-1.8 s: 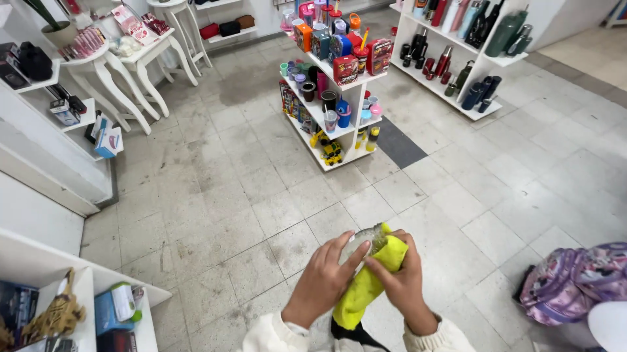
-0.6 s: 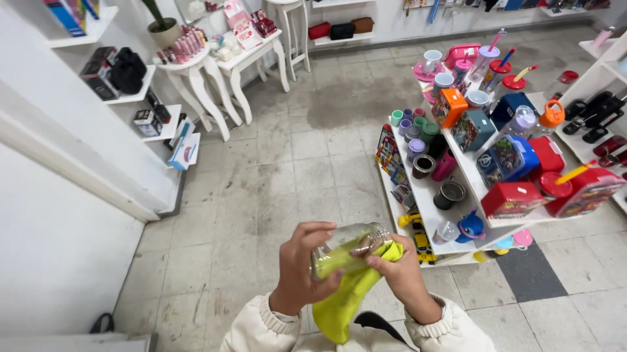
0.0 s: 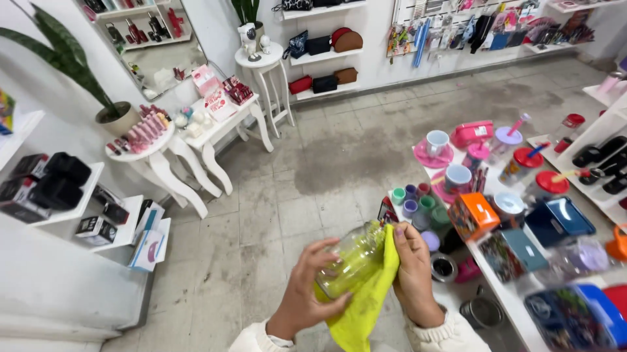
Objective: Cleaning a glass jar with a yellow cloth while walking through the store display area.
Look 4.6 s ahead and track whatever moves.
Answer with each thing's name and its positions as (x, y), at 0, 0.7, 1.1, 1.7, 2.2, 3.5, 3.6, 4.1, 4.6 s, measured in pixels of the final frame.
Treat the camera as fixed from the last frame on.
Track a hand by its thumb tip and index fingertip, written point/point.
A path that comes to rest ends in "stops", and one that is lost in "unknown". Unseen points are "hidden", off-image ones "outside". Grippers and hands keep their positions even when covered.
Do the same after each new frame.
clear glass jar: (351, 258) (322, 74) (355, 45) outside outside outside outside outside outside
yellow cloth: (364, 288) (332, 83) (363, 53) (436, 19) outside outside outside outside outside
left hand: (349, 292)/(338, 257) (309, 72)/(310, 70) (346, 34)/(351, 38) outside outside outside outside outside outside
right hand: (396, 230)/(390, 240) (324, 93)/(343, 70) (364, 56)/(365, 50) (443, 8)/(439, 13) outside outside outside outside outside

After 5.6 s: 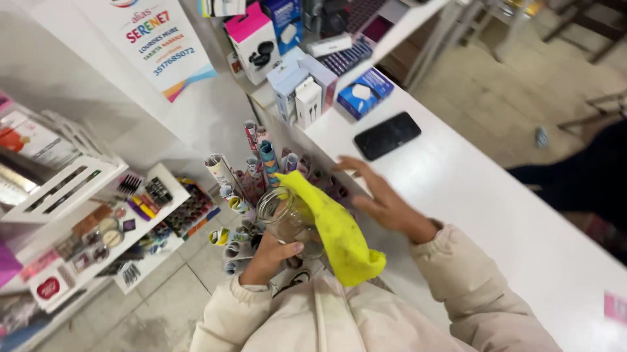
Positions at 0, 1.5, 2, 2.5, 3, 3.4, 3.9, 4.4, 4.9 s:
clear glass jar: (289, 221) (302, 203) (309, 211) (292, 232) (309, 274) outside outside outside outside
yellow cloth: (335, 230) (334, 189) (340, 210) (314, 241) (344, 269) (295, 316) outside outside outside
left hand: (308, 250)/(300, 202) (298, 207)/(299, 193) (344, 235)/(305, 202) (298, 235)/(282, 213) (327, 301)/(292, 295) outside outside outside outside
right hand: (354, 203)/(337, 160) (402, 131)/(402, 122) (335, 228)/(308, 170) (311, 249)/(312, 230) (345, 242)/(336, 218) (279, 274)/(270, 294) outside outside outside

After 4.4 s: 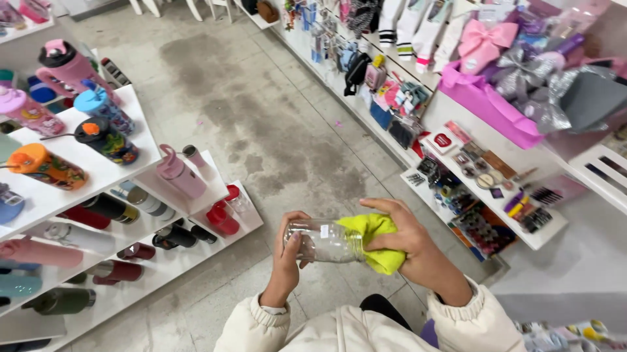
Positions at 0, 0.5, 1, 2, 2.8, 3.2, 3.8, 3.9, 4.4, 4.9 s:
clear glass jar: (323, 242) (266, 151) (242, 65) outside outside outside outside outside outside outside
yellow cloth: (375, 242) (292, 131) (266, 61) outside outside outside outside outside outside outside
left hand: (303, 232)/(310, 223) (245, 160)/(253, 154) (225, 66)/(231, 69) outside outside outside outside outside outside outside
right hand: (367, 251)/(364, 250) (309, 138)/(296, 122) (278, 79)/(259, 49) outside outside outside outside outside outside outside

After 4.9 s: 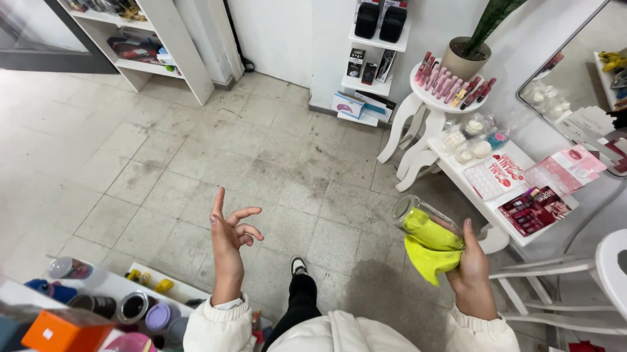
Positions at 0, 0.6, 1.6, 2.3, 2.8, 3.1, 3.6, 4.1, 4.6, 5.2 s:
clear glass jar: (429, 224) (309, 113) (236, 31) (124, 37) (35, 51) (25, 86) outside outside outside outside
yellow cloth: (431, 246) (318, 127) (248, 35) (135, 34) (65, 63) (64, 96) outside outside outside outside
left hand: (213, 217)/(222, 190) (204, 89)/(217, 84) (196, 10)/(186, 16) (106, 47)/(113, 52) (10, 38)/outside (13, 62)/outside outside outside outside outside
right hand: (467, 219)/(431, 218) (330, 92)/(309, 108) (240, 7)/(234, 31) (151, 34)/(124, 29) (75, 68)/(48, 64) (36, 75)/(49, 92) outside outside outside outside

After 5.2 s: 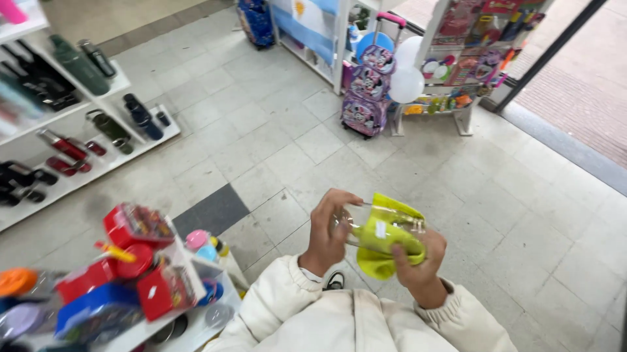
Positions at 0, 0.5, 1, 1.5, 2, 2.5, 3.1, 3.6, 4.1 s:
clear glass jar: (380, 229) (414, 147) (481, 72) (563, 61) (551, 36) outside outside outside outside
yellow cloth: (389, 238) (416, 166) (479, 82) (557, 82) (552, 40) (531, 6) outside (519, 13) (544, 4)
left hand: (345, 215)/(357, 205) (397, 139)/(399, 120) (469, 45)/(467, 56) (560, 52)/(560, 31) (538, 15)/(532, 31) outside outside outside outside
right hand: (391, 247)/(402, 258) (464, 159)/(433, 163) (483, 94)/(472, 79) (578, 72)/(566, 81) (544, 47)/(546, 42) (532, 10)/(527, 8) outside (536, 3)/(532, 10) (544, 6)/(538, 7)

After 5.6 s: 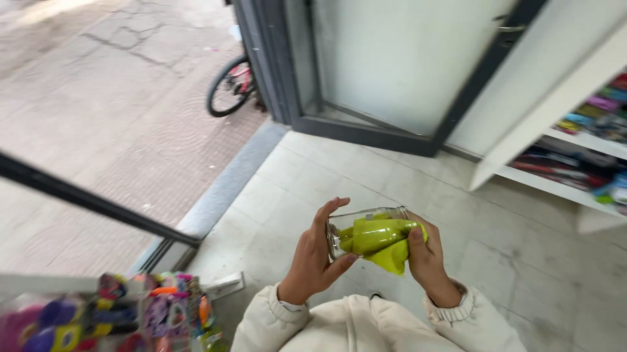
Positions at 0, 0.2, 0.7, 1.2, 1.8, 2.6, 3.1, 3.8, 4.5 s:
clear glass jar: (369, 233) (428, 234) (498, 215) (404, 200) (322, 188) (402, 129) (496, 89) (497, 77) (419, 59)
yellow cloth: (382, 242) (438, 250) (509, 229) (421, 207) (339, 192) (410, 145) (501, 100) (500, 99) (423, 74)
left hand: (356, 251)/(340, 202) (403, 232)/(404, 209) (477, 207)/(470, 190) (385, 201)/(371, 183) (311, 199)/(290, 178) (389, 121)/(385, 115) (479, 72)/(479, 77) (496, 58)/(481, 44) (424, 57)/(402, 36)
right hand: (415, 228)/(389, 232) (448, 267)/(440, 239) (536, 228)/(508, 222) (427, 222)/(411, 197) (343, 211)/(332, 183) (404, 156)/(404, 146) (486, 111)/(496, 94) (498, 106)/(502, 87) (432, 72)/(429, 73)

